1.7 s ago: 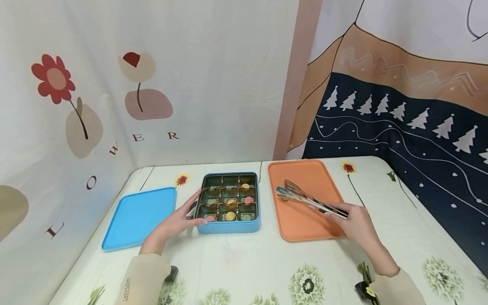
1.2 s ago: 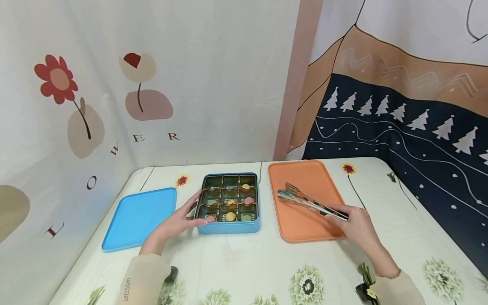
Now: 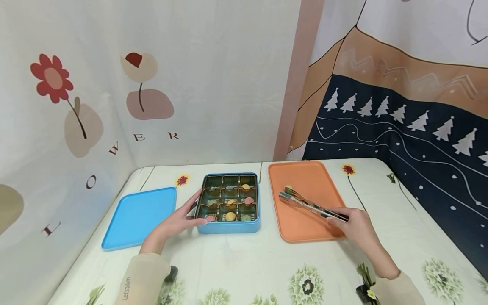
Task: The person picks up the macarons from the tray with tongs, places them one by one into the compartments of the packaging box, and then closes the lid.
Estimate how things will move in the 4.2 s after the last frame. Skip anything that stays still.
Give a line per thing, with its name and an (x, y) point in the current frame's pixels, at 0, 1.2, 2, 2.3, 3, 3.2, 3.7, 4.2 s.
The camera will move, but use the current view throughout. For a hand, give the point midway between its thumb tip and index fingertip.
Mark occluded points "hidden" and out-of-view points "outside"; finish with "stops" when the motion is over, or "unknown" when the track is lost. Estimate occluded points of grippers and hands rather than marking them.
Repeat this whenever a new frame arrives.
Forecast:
metal tongs: (313, 206) (312, 201) (303, 193) (297, 189) (272, 185) (267, 185) (262, 185) (261, 186)
yellow macaron: (284, 198) (284, 190) (275, 182) (268, 178) (246, 175) (241, 176) (237, 178) (231, 188)
right hand: (323, 215) (321, 210) (312, 201) (304, 198) (279, 192) (274, 192) (267, 193) (266, 194)

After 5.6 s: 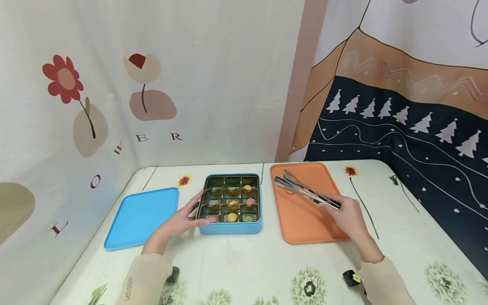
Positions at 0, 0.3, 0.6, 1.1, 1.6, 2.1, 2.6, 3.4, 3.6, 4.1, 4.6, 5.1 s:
metal tongs: (307, 191) (312, 193) (313, 195) (315, 196) (316, 197) (312, 193) (295, 187) (254, 184) (248, 183) (244, 185) (259, 182) (292, 183)
yellow macaron: (290, 191) (290, 191) (290, 191) (290, 191) (291, 186) (286, 181) (269, 176) (228, 175) (222, 176) (217, 188) stops
right hand: (315, 199) (320, 203) (321, 204) (322, 206) (323, 206) (319, 202) (301, 196) (259, 190) (253, 191) (249, 192) (265, 190) (298, 191)

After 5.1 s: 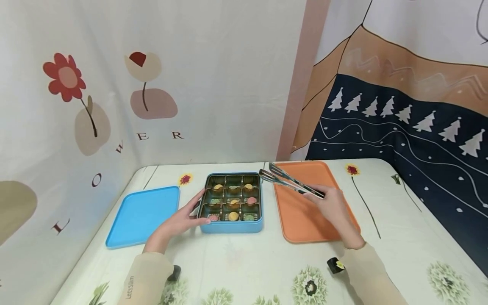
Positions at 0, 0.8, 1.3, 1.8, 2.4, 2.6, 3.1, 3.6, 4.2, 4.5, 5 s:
metal tongs: (293, 182) (330, 191) (332, 195) (333, 198) (336, 204) stops
blue square lid: (143, 216) (143, 216) (143, 216) (143, 216) (143, 216) (143, 216) (148, 216) (146, 216) (141, 217) (144, 204) (192, 179)
left hand: (200, 203) (200, 203) (200, 204) (200, 204) (184, 201) (166, 201) (118, 216) (111, 228) (87, 228) (90, 217) (139, 190)
right hand: (299, 190) (337, 201) (341, 206) (335, 206) (224, 219) (187, 231) (167, 231) (161, 229) (164, 225) (176, 206) (219, 189)

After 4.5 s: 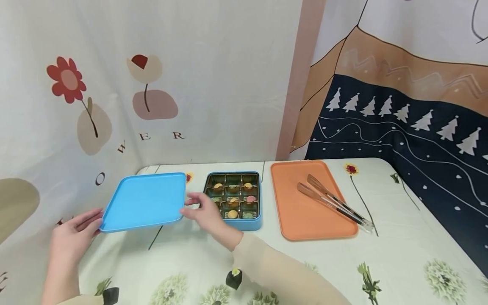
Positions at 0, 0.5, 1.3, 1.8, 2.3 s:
blue square lid: (146, 202) (192, 178) (227, 187) (231, 191) (231, 196)
left hand: (93, 214) (141, 188) (186, 177) (195, 188) (196, 192)
right hand: (176, 204) (218, 187) (252, 180) (251, 185) (250, 190)

